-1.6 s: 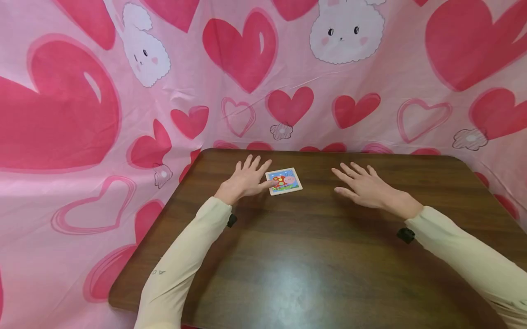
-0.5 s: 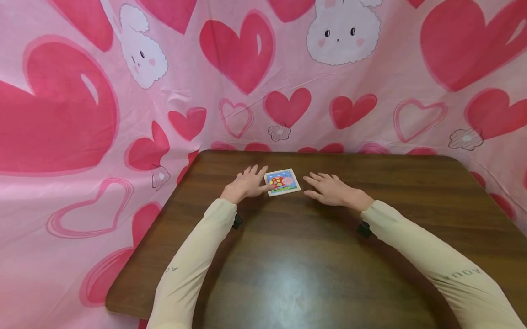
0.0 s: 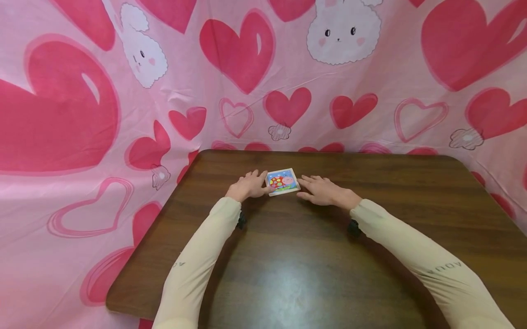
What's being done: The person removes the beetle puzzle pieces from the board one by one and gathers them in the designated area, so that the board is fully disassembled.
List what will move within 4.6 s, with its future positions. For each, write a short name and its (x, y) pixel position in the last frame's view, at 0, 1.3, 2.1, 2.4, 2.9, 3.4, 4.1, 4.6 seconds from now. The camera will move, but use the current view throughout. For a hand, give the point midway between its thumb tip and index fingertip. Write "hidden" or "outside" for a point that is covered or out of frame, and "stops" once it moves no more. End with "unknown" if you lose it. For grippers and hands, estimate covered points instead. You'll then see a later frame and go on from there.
wooden beetle puzzle board: (282, 182) (286, 186) (292, 192) (294, 194) (303, 200) (305, 202) (308, 206) (308, 206)
blue corner puzzle piece with red tab: (271, 177) (275, 180) (282, 185) (284, 187) (294, 192) (295, 194) stops
blue edge puzzle piece: (279, 175) (283, 178) (291, 184) (293, 186) (302, 191) hidden hidden hidden
sky-blue corner puzzle piece: (287, 175) (292, 177) (299, 184) (302, 185) (311, 191) hidden hidden hidden
left hand: (270, 180) (272, 188) (279, 194) unknown
right hand: (298, 188) (299, 199) (307, 209) (311, 214) (320, 217) (311, 203) (304, 196) (300, 196)

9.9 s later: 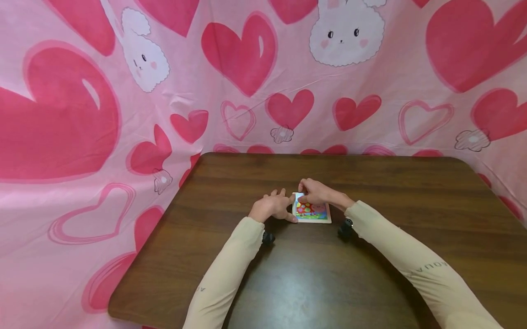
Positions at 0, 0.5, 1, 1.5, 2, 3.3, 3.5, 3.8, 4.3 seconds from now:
blue corner puzzle piece with red tab: (300, 196) (300, 195) (298, 197) (298, 198) (300, 199) (335, 192) (339, 191) (347, 193) (352, 197)
right hand: (300, 198) (298, 200) (298, 202) (298, 202) (298, 204) (333, 193) (341, 193) (349, 194) (355, 199)

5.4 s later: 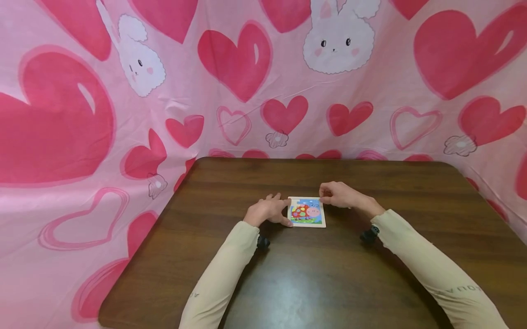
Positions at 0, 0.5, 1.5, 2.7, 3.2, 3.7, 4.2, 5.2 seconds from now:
blue edge puzzle piece: (306, 203) (306, 203) (306, 203) (303, 202) (303, 202) (305, 198) (316, 195) (341, 197)
right hand: (323, 201) (311, 205) (307, 206) (307, 204) (306, 207) (308, 203) (320, 199) (345, 198)

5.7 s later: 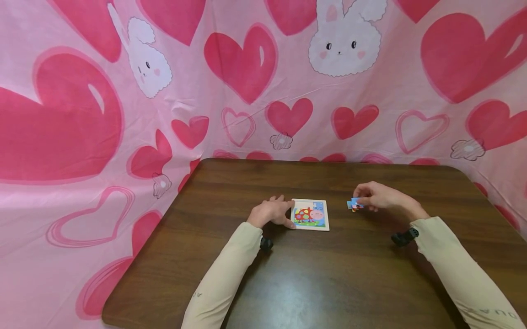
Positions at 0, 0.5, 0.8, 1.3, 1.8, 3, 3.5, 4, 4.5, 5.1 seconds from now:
blue edge puzzle piece: (357, 201) (363, 203) (365, 205) stops
right hand: (359, 204) (365, 205) (368, 206) (371, 209) (372, 208) (353, 200) (340, 199) (328, 201) (320, 203) (316, 206)

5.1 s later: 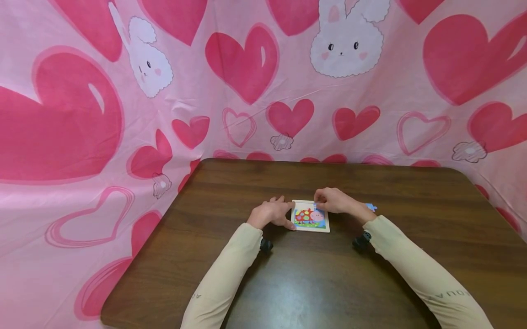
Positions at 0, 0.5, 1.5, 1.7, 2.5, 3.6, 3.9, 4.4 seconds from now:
sky-blue corner puzzle piece: (319, 207) (319, 207) (318, 206) (318, 206) (320, 201) (356, 197) (365, 197) (374, 199)
right hand: (317, 207) (318, 208) (320, 209) (319, 208) (319, 209) (355, 200) (366, 200) (375, 202)

